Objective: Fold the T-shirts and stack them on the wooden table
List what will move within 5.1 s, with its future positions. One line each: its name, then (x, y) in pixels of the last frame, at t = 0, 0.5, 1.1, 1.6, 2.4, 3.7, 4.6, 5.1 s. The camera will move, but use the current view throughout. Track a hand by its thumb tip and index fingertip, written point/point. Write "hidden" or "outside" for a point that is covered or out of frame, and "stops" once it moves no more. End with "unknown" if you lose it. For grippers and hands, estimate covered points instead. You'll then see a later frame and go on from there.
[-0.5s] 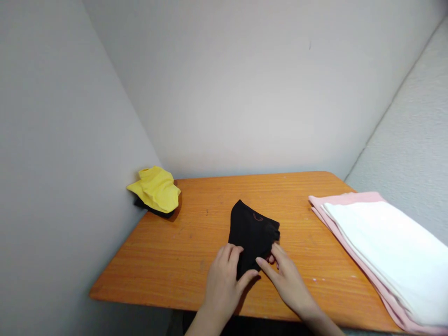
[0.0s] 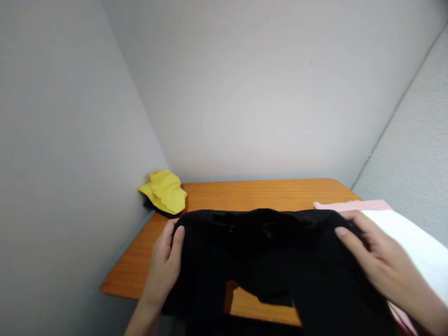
black T-shirt with heart print: (270, 261) (275, 231) (267, 245) (265, 246) (267, 245) (242, 246) (247, 237) (244, 246)
left hand: (183, 228)/(186, 221) (185, 167)/(186, 164) (233, 234)/(231, 216) (304, 293)/(295, 270) (346, 311)/(343, 300) (196, 245)/(198, 245) (238, 205)/(239, 207) (233, 264)/(235, 229)

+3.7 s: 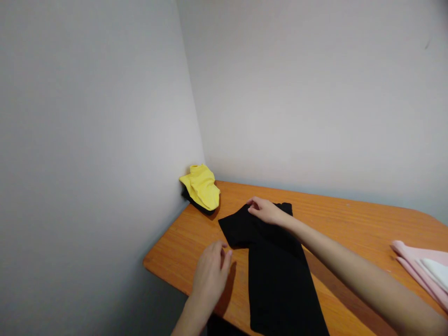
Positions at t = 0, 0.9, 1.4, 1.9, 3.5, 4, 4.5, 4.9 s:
black T-shirt with heart print: (277, 266) (282, 258) (283, 269) (293, 294) outside stops
yellow T-shirt: (202, 187) (202, 187) (202, 187) (202, 187) (202, 187) (194, 179) (298, 293) (288, 301)
left hand: (228, 250)/(229, 250) (275, 218)/(273, 221) (268, 284)/(272, 245) (266, 318)/(273, 318) (296, 241)/(289, 226) (204, 192)/(206, 191) (258, 298)/(256, 281) (240, 227)/(235, 216)
right hand: (248, 211)/(246, 206) (245, 303)/(252, 259) outside/(296, 309) outside unknown

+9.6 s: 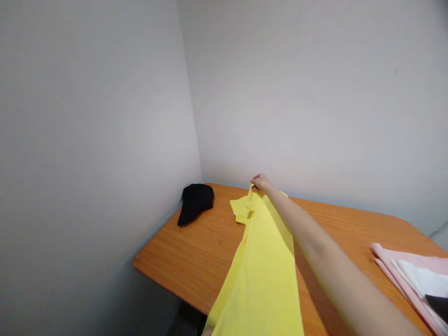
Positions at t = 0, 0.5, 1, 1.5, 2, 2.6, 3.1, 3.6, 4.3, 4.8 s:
yellow T-shirt: (262, 271) (264, 260) (264, 244) (272, 259) (272, 296) (284, 296) (282, 288) (447, 312) outside (425, 259)
right hand: (249, 181)/(252, 182) (243, 215)/(248, 206) (241, 233)/(247, 217) (231, 275)/(244, 245) outside unknown

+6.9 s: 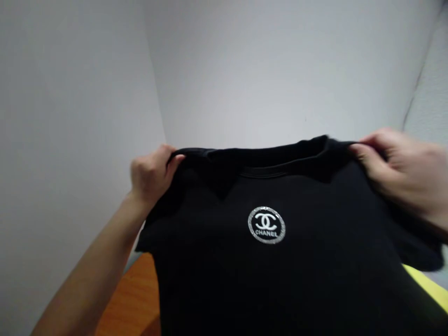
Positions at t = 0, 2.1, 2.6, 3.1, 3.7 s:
black T-shirt with Chanel logo: (280, 247) (260, 253) (217, 242) (234, 245) (230, 240)
right hand: (353, 153)/(344, 155) (284, 166)/(284, 168) (202, 181)/(205, 182) (207, 207)/(214, 201) (208, 209)/(215, 201)

